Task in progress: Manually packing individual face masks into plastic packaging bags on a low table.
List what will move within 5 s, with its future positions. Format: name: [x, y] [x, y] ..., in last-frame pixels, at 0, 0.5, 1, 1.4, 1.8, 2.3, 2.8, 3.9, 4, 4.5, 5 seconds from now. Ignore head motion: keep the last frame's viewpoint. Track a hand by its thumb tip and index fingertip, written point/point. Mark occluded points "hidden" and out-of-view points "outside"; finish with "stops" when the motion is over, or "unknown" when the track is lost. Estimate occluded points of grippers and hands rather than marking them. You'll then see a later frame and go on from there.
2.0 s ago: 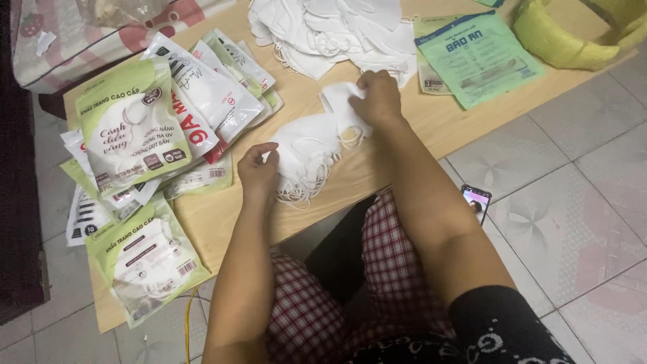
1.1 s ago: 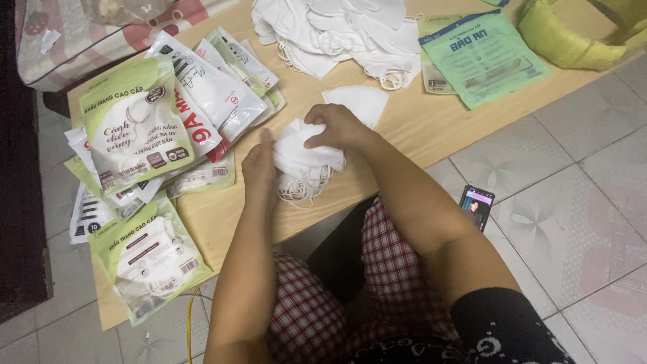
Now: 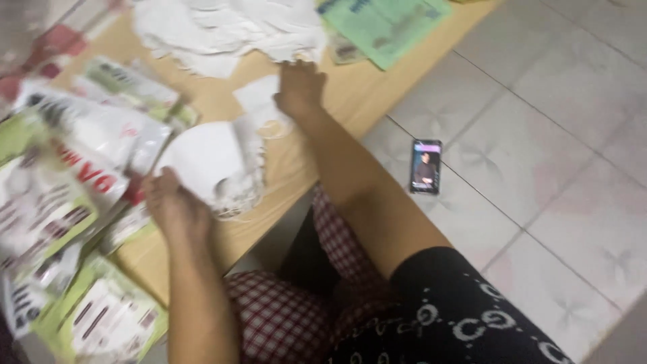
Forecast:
stack of white face masks: [210, 167] [217, 172] [220, 180] [222, 180] [219, 187] [242, 142] [258, 103] [255, 97] stops
stack of white face masks: hidden hidden hidden hidden hidden [155, 204] [215, 188] [221, 182] [219, 182] [212, 181] [212, 186]
white face mask: [261, 101] [231, 81] [205, 161] hidden hidden hidden hidden hidden hidden hidden hidden
left hand: [169, 170]/[162, 169] [179, 175]/[175, 181] [173, 172]/[182, 167] [179, 187]/[187, 191] [180, 204]/[185, 203] [139, 221]/[138, 219] [187, 194]/[194, 189] [202, 188]/[193, 182] [198, 185]/[189, 178] [192, 187]/[176, 174] [195, 184]/[181, 177]
right hand: [280, 94]/[287, 70] [240, 81]/[247, 60] [220, 158]/[214, 134] [228, 126]/[234, 111] [210, 182]/[212, 160] [243, 191]/[217, 173] [260, 80]/[250, 62] [220, 141]/[220, 137] [234, 120]/[231, 106] [242, 101]/[247, 97] [205, 194]/[205, 195]

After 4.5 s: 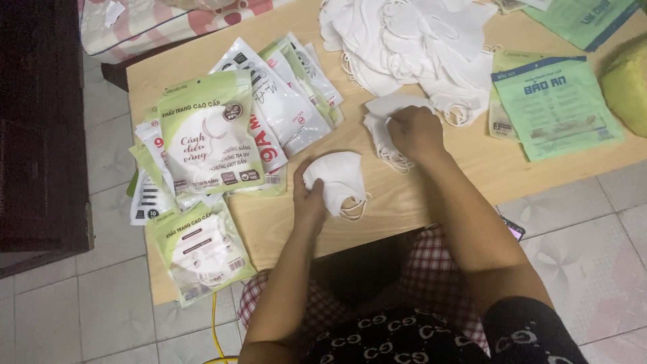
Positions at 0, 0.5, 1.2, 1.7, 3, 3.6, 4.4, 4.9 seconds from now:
left hand: [319, 179]/[308, 159] [321, 176]/[308, 162] [324, 178]/[326, 172] [320, 179]/[320, 171] [319, 182]/[323, 177] [323, 186]/[303, 159] [313, 175]/[313, 172] [307, 175]/[309, 184]
right hand: [392, 119]/[393, 115] [335, 194]/[331, 192] [387, 135]/[388, 125] [367, 147]/[366, 142] [380, 127]/[378, 125] [370, 142]/[367, 133] [379, 137]/[376, 130] [384, 141]/[380, 137]

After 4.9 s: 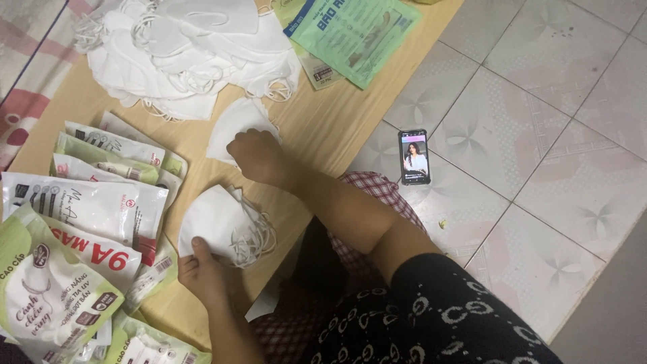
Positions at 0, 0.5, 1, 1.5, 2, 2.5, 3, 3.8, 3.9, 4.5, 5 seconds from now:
stack of white face masks: [222, 224] [216, 222] [224, 228] [227, 223] [221, 222] [227, 225] [229, 223] [226, 222] [226, 221] [235, 222] [235, 222]
left hand: [194, 243]/[204, 248] [175, 248]/[200, 251] [202, 241]/[204, 235] [207, 239]/[203, 231] [181, 246]/[193, 235] [204, 231]/[202, 224] [204, 235]/[207, 226] [172, 251]/[203, 221] [203, 234]/[203, 227] [219, 235]/[214, 225] [221, 234]/[216, 224]
right hand: [247, 159]/[241, 157] [221, 238]/[217, 234] [240, 156]/[236, 154] [236, 146]/[238, 151] [230, 226]/[216, 224] [223, 164]/[216, 163] [236, 145]/[234, 143] [230, 223]/[224, 222] [230, 230]/[221, 225] [248, 144]/[241, 136] [244, 135]/[239, 131]

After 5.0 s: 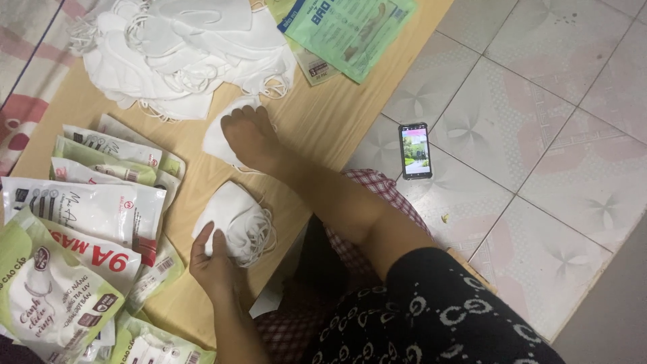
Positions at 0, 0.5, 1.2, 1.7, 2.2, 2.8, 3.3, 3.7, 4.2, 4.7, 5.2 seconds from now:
white face mask: hidden hidden hidden hidden hidden [247, 132] [200, 177] [216, 230] hidden hidden hidden
white face mask: hidden hidden hidden hidden hidden hidden hidden hidden [233, 134] [205, 170] [218, 224]
left hand: [217, 235]/[213, 225] [182, 244]/[206, 222] [208, 238]/[200, 227] [209, 234]/[213, 226] [198, 237]/[205, 227] [210, 226]/[213, 221] [217, 227]/[172, 232] [210, 236]/[194, 224] [211, 237]/[203, 228] [211, 237]/[206, 228] [173, 233]/[187, 229]
right hand: [239, 136]/[234, 131] [234, 228]/[223, 220] [239, 154]/[233, 151] [226, 172]/[213, 163] [218, 237]/[221, 236] [260, 133]/[253, 108] [221, 166]/[216, 156] [227, 230]/[227, 218] [240, 161]/[237, 142] [214, 171]/[208, 159] [220, 224]/[207, 198]

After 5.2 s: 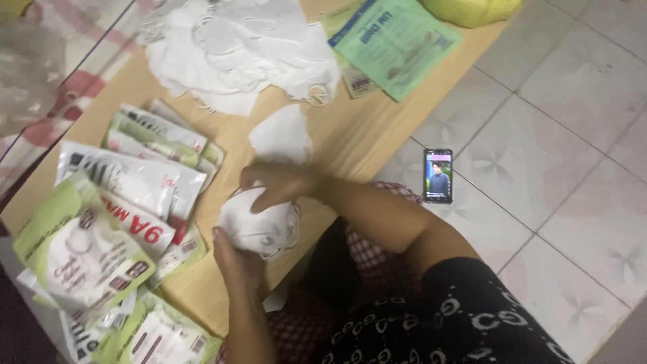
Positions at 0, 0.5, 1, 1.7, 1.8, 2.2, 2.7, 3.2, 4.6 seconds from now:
stack of white face masks: [258, 218] [260, 215] [264, 218] [262, 228] [264, 225] [257, 225] [257, 216] [241, 220] [286, 120]
white face mask: hidden [281, 133] [291, 138] [259, 198] [258, 217] hidden hidden hidden hidden
white face mask: hidden hidden hidden [269, 145] [269, 145] [275, 143] [250, 145] [224, 215] hidden
left hand: [213, 215]/[222, 215] [248, 221]/[230, 213] [255, 224]/[248, 213] [236, 216]/[247, 211] [244, 220]/[246, 213] [233, 234]/[229, 234] [228, 232]/[222, 222] [208, 240]/[204, 235] [242, 219]/[238, 210]
right hand: [256, 214]/[245, 188] [281, 142]/[278, 125] [301, 134]/[300, 111] [259, 182]/[258, 164] [256, 206]/[253, 187] [288, 147]/[288, 126] [267, 153]/[262, 151] [239, 222]/[242, 210] [305, 111]/[312, 91]

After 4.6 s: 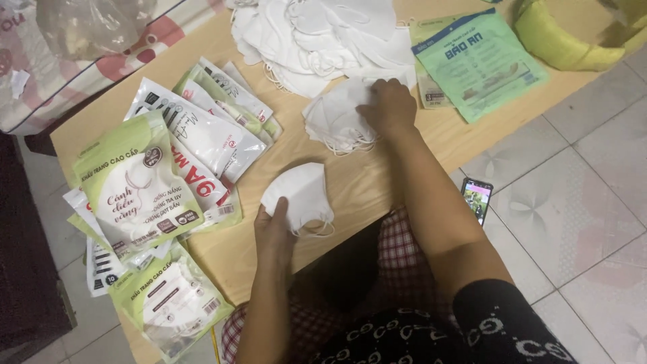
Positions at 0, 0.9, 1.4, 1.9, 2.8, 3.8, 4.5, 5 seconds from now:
small stack of white face masks: [299, 195] [289, 204] [295, 204] [291, 196] [307, 202] [300, 202] [295, 197] [300, 196]
white face mask: hidden hidden [338, 109] [333, 102] [306, 197] hidden hidden hidden
left hand: [281, 201]/[276, 191] [275, 203]/[269, 195] [284, 201]/[265, 188] [283, 206]/[282, 193] [290, 202]/[290, 201] [290, 207]/[288, 196] [283, 205]/[286, 202] [287, 205]/[281, 202]
right hand: [363, 110]/[375, 91] [291, 187]/[289, 170] [351, 115]/[360, 95] [354, 96]/[353, 88] [315, 164]/[315, 151] [352, 129]/[352, 121] [301, 209]/[301, 202] [340, 136]/[340, 133]

